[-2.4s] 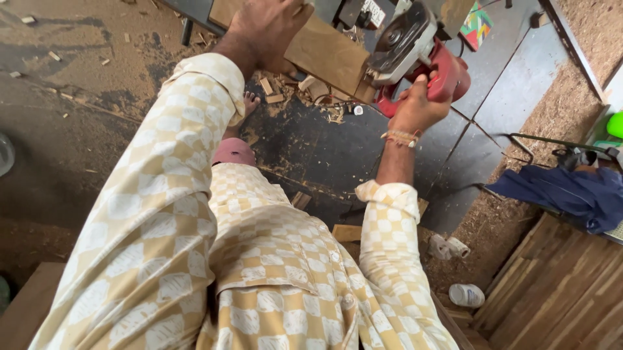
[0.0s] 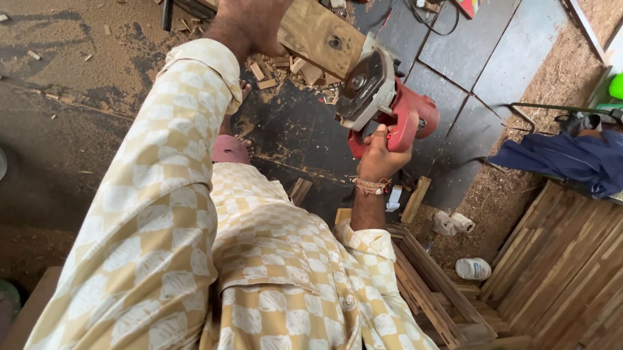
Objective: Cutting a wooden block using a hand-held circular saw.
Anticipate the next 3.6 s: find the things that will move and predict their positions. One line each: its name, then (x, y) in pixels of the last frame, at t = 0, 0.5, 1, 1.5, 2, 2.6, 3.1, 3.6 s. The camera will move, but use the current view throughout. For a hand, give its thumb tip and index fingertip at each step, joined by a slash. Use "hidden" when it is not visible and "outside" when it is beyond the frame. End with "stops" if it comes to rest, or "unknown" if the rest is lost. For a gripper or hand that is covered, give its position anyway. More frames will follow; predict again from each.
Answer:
red hand-held circular saw: (387, 102) (395, 88) (400, 73) (411, 51) (416, 178) (403, 202) (415, 180) (440, 147)
wooden block with a dark knot: (304, 29) (302, 31) (301, 33) (288, 34) outside outside outside hidden
light brown wooden block: hidden hidden hidden hidden outside outside outside (325, 25)
right hand: (382, 126)/(388, 126) (390, 111)/(400, 108) (398, 94)/(405, 92) (411, 71)/(426, 66) (425, 178)/(428, 177) (414, 215)/(412, 216) (430, 188)/(431, 189) (451, 159)/(458, 158)

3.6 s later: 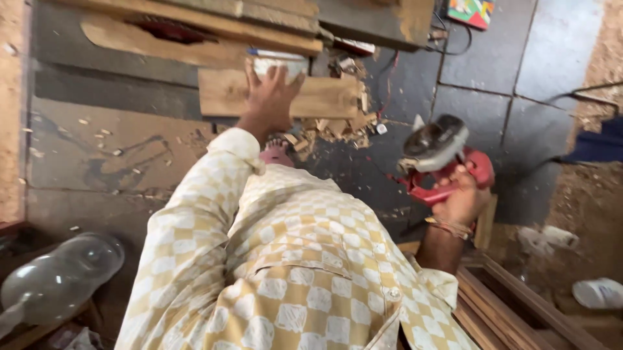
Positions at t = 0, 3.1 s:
red hand-held circular saw: (446, 160) (381, 103)
right hand: (461, 169)/(469, 167) (387, 119)/(395, 112)

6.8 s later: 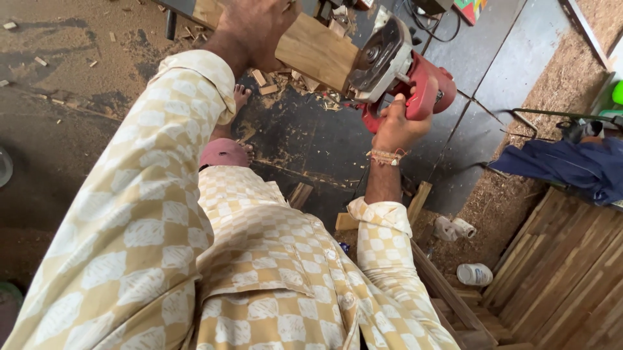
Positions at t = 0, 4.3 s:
red hand-held circular saw: (401, 76) (388, 51)
right hand: (400, 97)/(411, 90) (390, 70)/(400, 64)

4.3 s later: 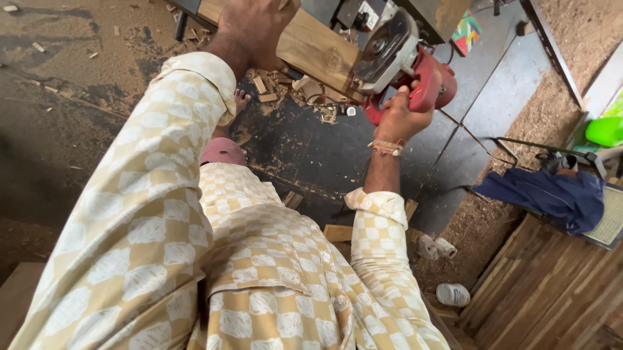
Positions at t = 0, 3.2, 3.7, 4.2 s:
red hand-held circular saw: (404, 68) (390, 107) (392, 95) (402, 75)
light brown wooden block: (290, 41) hidden hidden (286, 55)
right hand: (405, 87)/(415, 81) (387, 131)/(396, 127) (393, 116)/(402, 112) (402, 96)/(413, 92)

